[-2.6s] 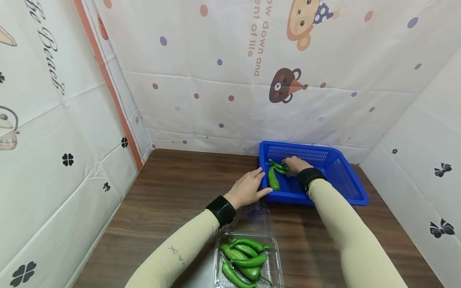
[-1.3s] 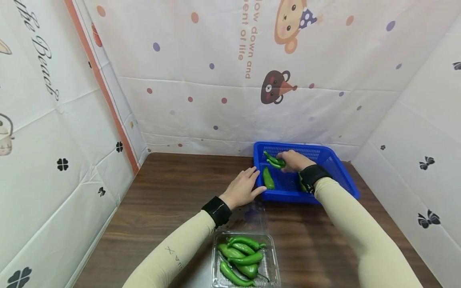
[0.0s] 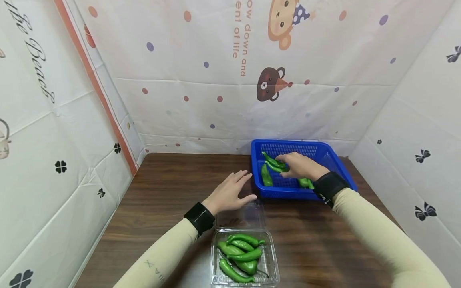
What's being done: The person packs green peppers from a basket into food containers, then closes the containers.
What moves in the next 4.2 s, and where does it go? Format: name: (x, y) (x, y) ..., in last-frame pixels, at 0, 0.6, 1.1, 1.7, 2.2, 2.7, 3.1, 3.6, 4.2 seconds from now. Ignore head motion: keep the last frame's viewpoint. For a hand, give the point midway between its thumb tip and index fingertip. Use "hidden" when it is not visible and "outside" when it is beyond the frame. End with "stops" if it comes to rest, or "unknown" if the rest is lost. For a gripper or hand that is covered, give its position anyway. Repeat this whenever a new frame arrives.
pair of slender green peppers: (275, 164) (276, 168) (277, 172) (274, 179) (275, 188) (272, 196) (268, 202) (264, 215) (254, 231)
left hand: (255, 187) (250, 196) (243, 207) (236, 218) (232, 233) (229, 240) (224, 251) (221, 256) (221, 255)
right hand: (280, 169) (281, 172) (282, 177) (280, 185) (279, 194) (276, 200) (272, 209) (266, 220) (259, 237)

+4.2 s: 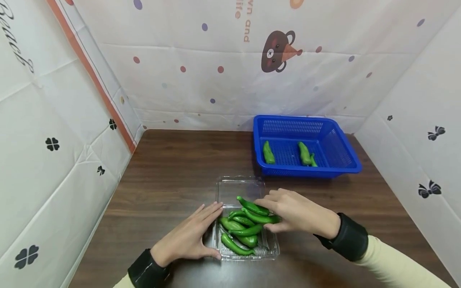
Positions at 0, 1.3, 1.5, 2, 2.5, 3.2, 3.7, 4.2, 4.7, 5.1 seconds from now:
pair of slender green peppers: (256, 213) (240, 242) (240, 242) (239, 243) (241, 246) (241, 248) (241, 248) stops
right hand: (261, 218) (249, 250) (248, 250) (247, 250) (251, 250) (250, 249) (250, 249) (250, 251) (254, 243) (259, 218)

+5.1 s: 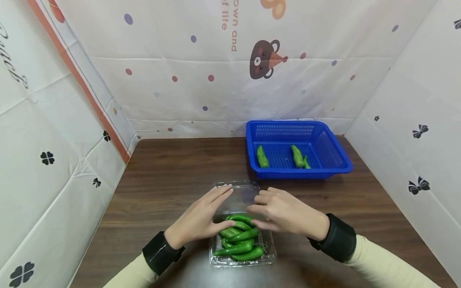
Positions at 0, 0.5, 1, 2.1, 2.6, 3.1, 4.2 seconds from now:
left hand: (235, 208) (246, 192) (253, 180) (259, 163) stops
right hand: (252, 220) (256, 191) (270, 159) (288, 143) (294, 147) (298, 147) (295, 154)

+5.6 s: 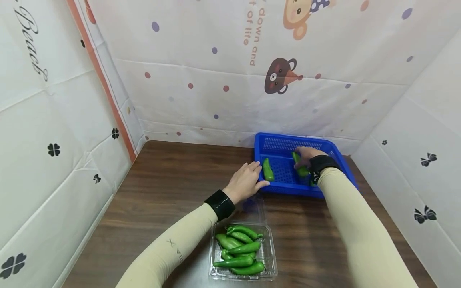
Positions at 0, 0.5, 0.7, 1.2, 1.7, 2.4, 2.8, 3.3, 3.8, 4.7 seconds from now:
large thick green pepper: (300, 165) (300, 158) (299, 157) (296, 156) (293, 160) (283, 173) (278, 185) (272, 201) (264, 217) (254, 230)
left hand: (267, 176) (268, 177) (268, 177) (267, 184) (259, 193) (249, 204) (245, 212) (241, 222) (236, 233) (227, 243)
right hand: (297, 159) (297, 153) (296, 152) (294, 152) (291, 158) (283, 172) (278, 185) (270, 203) (262, 220) (254, 236)

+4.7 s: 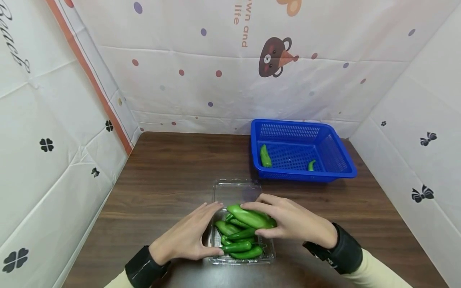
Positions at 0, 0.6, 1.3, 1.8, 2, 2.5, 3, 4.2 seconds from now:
large thick green pepper: (250, 218) (244, 224) (238, 225) (234, 224) stops
right hand: (249, 223) (244, 230) (238, 231) (234, 229) stops

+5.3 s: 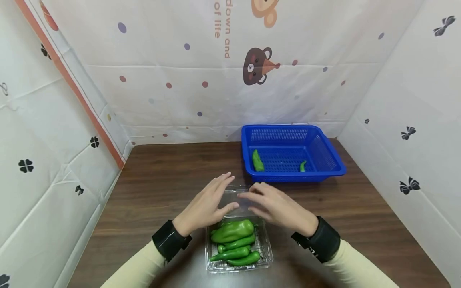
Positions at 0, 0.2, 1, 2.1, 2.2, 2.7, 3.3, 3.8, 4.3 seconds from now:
left hand: (237, 192) (238, 184) (244, 171) (251, 173) (251, 173) (251, 176) (252, 178) stops
right hand: (245, 205) (255, 182) (290, 154) (300, 159) (302, 160) (304, 165) (303, 167) (302, 167) (306, 162)

